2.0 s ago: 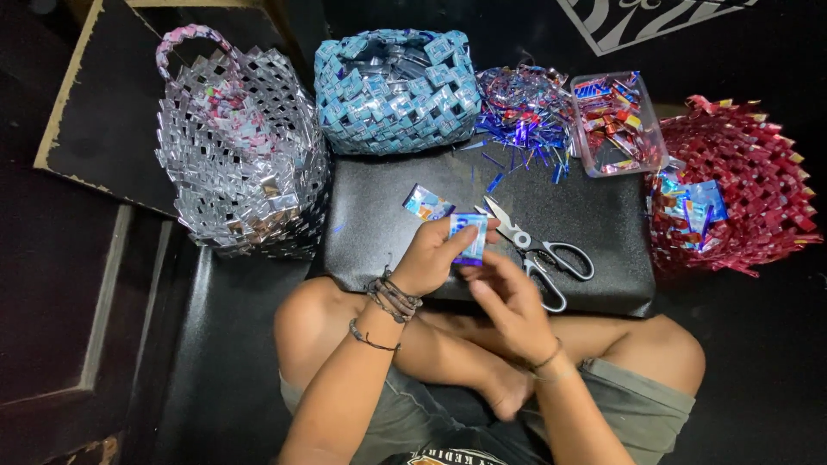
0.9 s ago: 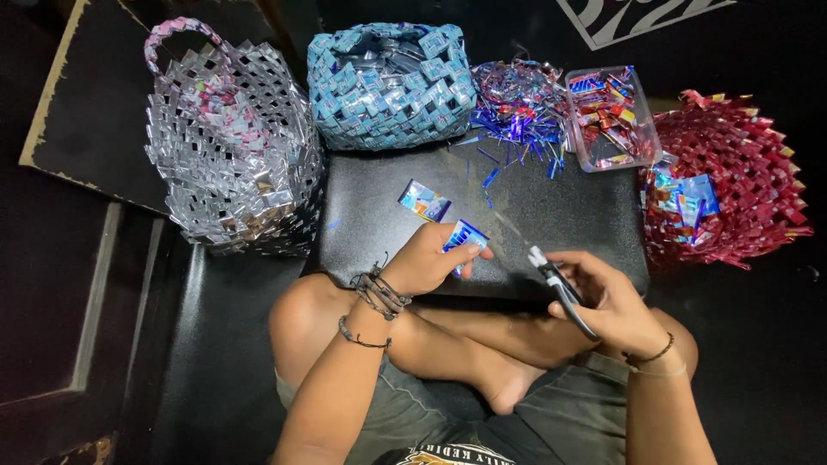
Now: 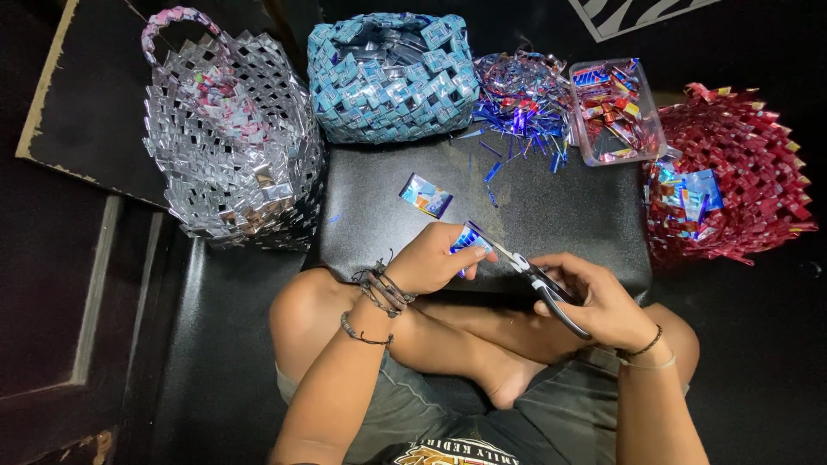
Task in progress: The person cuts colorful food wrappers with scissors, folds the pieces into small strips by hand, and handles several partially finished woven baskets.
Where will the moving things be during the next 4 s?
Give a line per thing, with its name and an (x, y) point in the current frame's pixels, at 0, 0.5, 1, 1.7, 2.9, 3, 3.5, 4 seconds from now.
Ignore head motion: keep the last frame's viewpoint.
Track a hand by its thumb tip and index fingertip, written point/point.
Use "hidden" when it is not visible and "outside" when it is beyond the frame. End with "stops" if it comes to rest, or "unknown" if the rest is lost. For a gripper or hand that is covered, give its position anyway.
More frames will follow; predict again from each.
scissors with black and grey handles: (531, 274) (532, 278) (532, 274) (539, 239) stops
light blue foil wrapper piece: (469, 244) (472, 248) (474, 247) (471, 229) (487, 237) (482, 236) (483, 232) (477, 236)
left hand: (483, 250)/(472, 279) (488, 256)/(476, 281) (486, 256)/(476, 281) (477, 241)/(493, 238) (474, 232)/(512, 207) (480, 261)/(510, 217) (493, 243)/(506, 240) (493, 228)/(490, 260)
right hand: (534, 313)/(530, 269) (534, 310)/(529, 272) (533, 306)/(530, 267) (548, 277)/(555, 229) (506, 253)/(501, 258) (504, 254)/(498, 260) (483, 256)/(480, 266) (476, 261)/(466, 271)

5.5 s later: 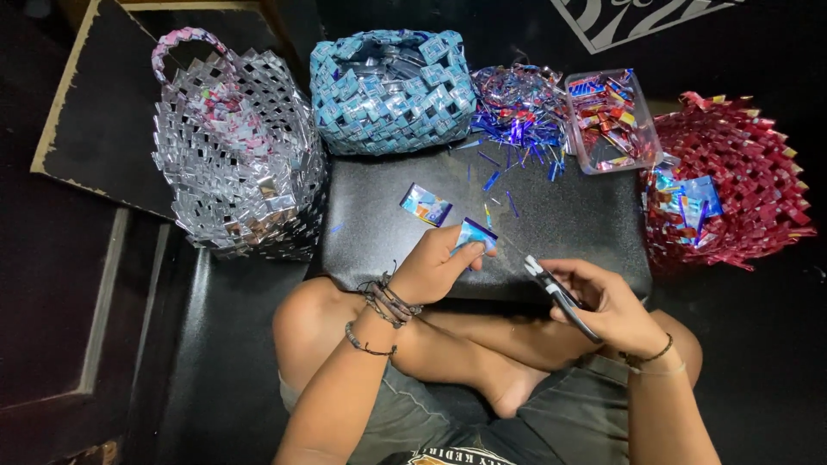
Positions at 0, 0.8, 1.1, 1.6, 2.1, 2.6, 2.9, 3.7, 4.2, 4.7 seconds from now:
scissors with black and grey handles: (541, 275) (539, 278) (540, 278) (539, 281) (536, 279) (543, 247) (544, 242) hidden hidden (536, 238)
light blue foil wrapper piece: (474, 240) (481, 248) (482, 249) (488, 255) (489, 256) (466, 232) (462, 221) (500, 214) (506, 219) (477, 195)
left hand: (480, 245)/(475, 271) (489, 256)/(483, 280) (490, 255)/(483, 279) (492, 263)/(484, 284) (495, 265)/(488, 286) (474, 236)/(481, 252) (475, 237)/(486, 228) (472, 246)/(486, 215) (467, 226)/(461, 193) (364, 205)/(416, 160)
right hand: (549, 316)/(544, 268) (543, 317)/(534, 274) (548, 315)/(537, 274) (545, 315)/(534, 279) (542, 311)/(534, 275) (550, 284)/(563, 239) (555, 276)/(564, 234) (514, 226)/(503, 228) (518, 230)/(507, 236) (445, 226)/(466, 212)

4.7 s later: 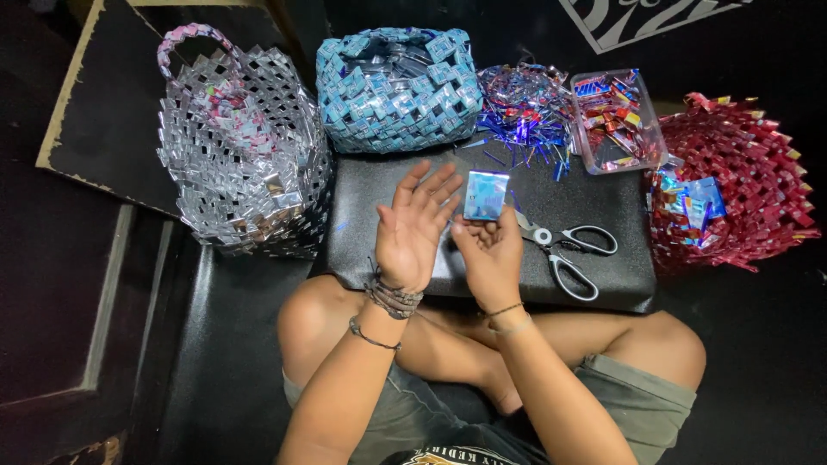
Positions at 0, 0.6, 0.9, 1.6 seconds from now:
light blue foil wrapper piece: (486, 195) (557, 151) (569, 163) (576, 175)
left hand: (374, 203)/(426, 159) (397, 185)/(387, 162) (376, 217)/(380, 195) (360, 184)/(351, 162)
right hand: (453, 225)/(475, 211) (534, 165)/(551, 160) (546, 173)/(557, 172) (564, 193)/(559, 177)

